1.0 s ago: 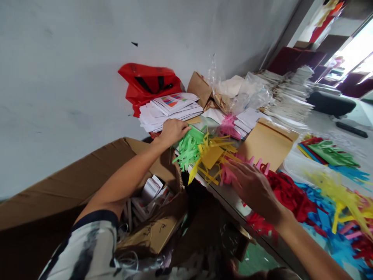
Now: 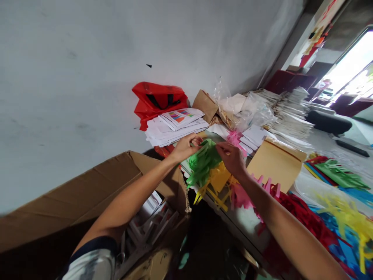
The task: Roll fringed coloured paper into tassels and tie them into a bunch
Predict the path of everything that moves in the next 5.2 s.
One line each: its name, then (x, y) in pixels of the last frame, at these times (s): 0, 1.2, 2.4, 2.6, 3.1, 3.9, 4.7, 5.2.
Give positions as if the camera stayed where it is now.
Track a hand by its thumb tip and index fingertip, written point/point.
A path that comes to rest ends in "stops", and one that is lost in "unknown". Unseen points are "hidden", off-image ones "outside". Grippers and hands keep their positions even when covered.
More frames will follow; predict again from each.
green fringed paper sheet: (207, 154) (217, 146) (312, 157) (333, 164) (330, 231) outside outside outside
left hand: (202, 147)/(202, 143) (195, 142)/(198, 141) (198, 133)/(196, 136) (197, 129)/(196, 132) (229, 169)/(228, 165) unknown
right hand: (217, 146)/(213, 147) (236, 138)/(232, 140) (352, 152)/(342, 154) outside/(367, 163) outside unknown

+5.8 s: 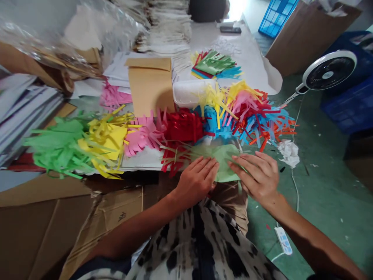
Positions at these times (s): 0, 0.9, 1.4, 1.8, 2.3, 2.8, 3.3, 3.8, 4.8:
green fringed paper sheet: (222, 163) (217, 158) (221, 162) (211, 162) (212, 159) (212, 159) (210, 158) (220, 161) (209, 159)
left hand: (213, 175)/(219, 165) (204, 168)/(212, 162) (208, 174)/(213, 169) (201, 172)/(206, 169) (202, 158)/(198, 162) (202, 157)/(197, 158) (195, 155)/(191, 158) (215, 175)/(219, 154) (187, 169)/(192, 162)
right hand: (238, 169)/(226, 165) (224, 188)/(212, 174) (271, 169)/(270, 151) (224, 173)/(215, 165) (222, 158)/(224, 159) (222, 156)/(225, 159) (224, 156)/(225, 159) (224, 156)/(225, 158) (232, 172)/(226, 162)

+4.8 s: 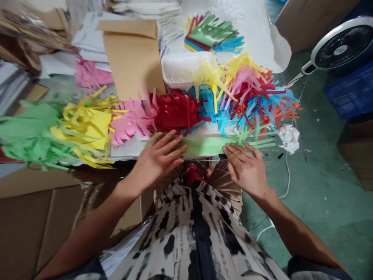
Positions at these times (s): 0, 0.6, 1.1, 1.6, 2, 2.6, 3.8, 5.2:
green fringed paper sheet: (205, 146) (216, 144) (213, 141) (212, 141) (207, 142) (207, 143) (214, 140) (212, 141)
left hand: (181, 157)/(186, 149) (208, 154)/(212, 145) (208, 150)/(212, 144) (207, 152)/(211, 146) (194, 144)/(191, 148) (193, 141)/(190, 144) (204, 144)/(207, 145) (205, 146)/(207, 143)
right hand: (229, 159)/(223, 148) (225, 153)/(221, 148) (221, 148)/(214, 144) (223, 155)/(213, 146) (222, 142)/(223, 144) (220, 140)/(223, 139) (224, 146)/(218, 141) (223, 146)/(215, 143)

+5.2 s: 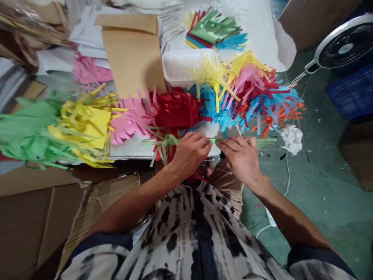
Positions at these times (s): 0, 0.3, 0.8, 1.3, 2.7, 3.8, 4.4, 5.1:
green fringed paper sheet: (213, 142) (206, 141) (215, 141) (211, 140) (199, 177) (159, 154) (151, 152) (153, 140)
left hand: (206, 146)/(208, 143) (187, 143)/(192, 145) (210, 141)/(209, 141) (200, 138)/(197, 140) (210, 170)/(209, 173) (166, 129)/(164, 128) (153, 122)/(155, 126) (166, 132)/(168, 133)
right hand: (224, 147)/(216, 143) (233, 149)/(227, 142) (223, 143)/(220, 141) (222, 139)/(224, 140) (219, 166)/(210, 165) (164, 96)/(166, 103) (181, 69)/(182, 70) (171, 122)/(172, 121)

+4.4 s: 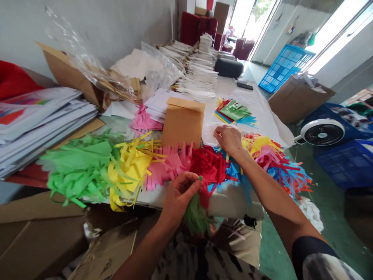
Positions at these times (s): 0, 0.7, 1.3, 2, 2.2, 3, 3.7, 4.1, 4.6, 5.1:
green fringed paper sheet: (196, 212) (209, 192) (213, 200) (218, 207) (220, 209) (224, 216) (218, 213) (221, 211) (225, 210) (251, 136)
left hand: (203, 181)/(199, 182) (227, 202)/(224, 201) (236, 219)/(237, 222) (239, 223)/(238, 226) (242, 227)/(244, 232) (246, 229)/(247, 234) (252, 232)/(240, 213) (253, 231)/(247, 220) (241, 224)/(236, 228) (137, 219)/(144, 219)
right hand: (216, 134)/(215, 134) (238, 198)/(237, 196) (249, 215)/(247, 214) (251, 224)/(252, 227) (254, 226)/(258, 232) (254, 229)/(260, 237) (252, 221)/(256, 220) (255, 222)/(257, 228) (253, 209)/(250, 219) (248, 165)/(241, 152)

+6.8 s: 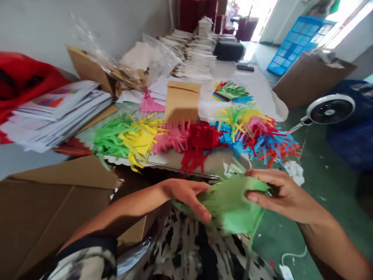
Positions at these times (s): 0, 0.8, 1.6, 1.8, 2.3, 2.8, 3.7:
green fringed paper sheet: (233, 204) (223, 162) (223, 165) (224, 165) (224, 165) (236, 167) (229, 163)
left hand: (209, 222)/(217, 216) (219, 180)/(227, 168) (215, 162)/(212, 163) (215, 160)/(210, 161) (215, 159)/(213, 157) (220, 170)/(231, 168) (224, 171)/(226, 166)
right hand: (245, 194)/(254, 194) (233, 162)/(233, 154) (236, 166)/(235, 167) (236, 165)/(237, 166) (235, 163)/(237, 166) (262, 165)/(256, 157) (235, 172)/(231, 166)

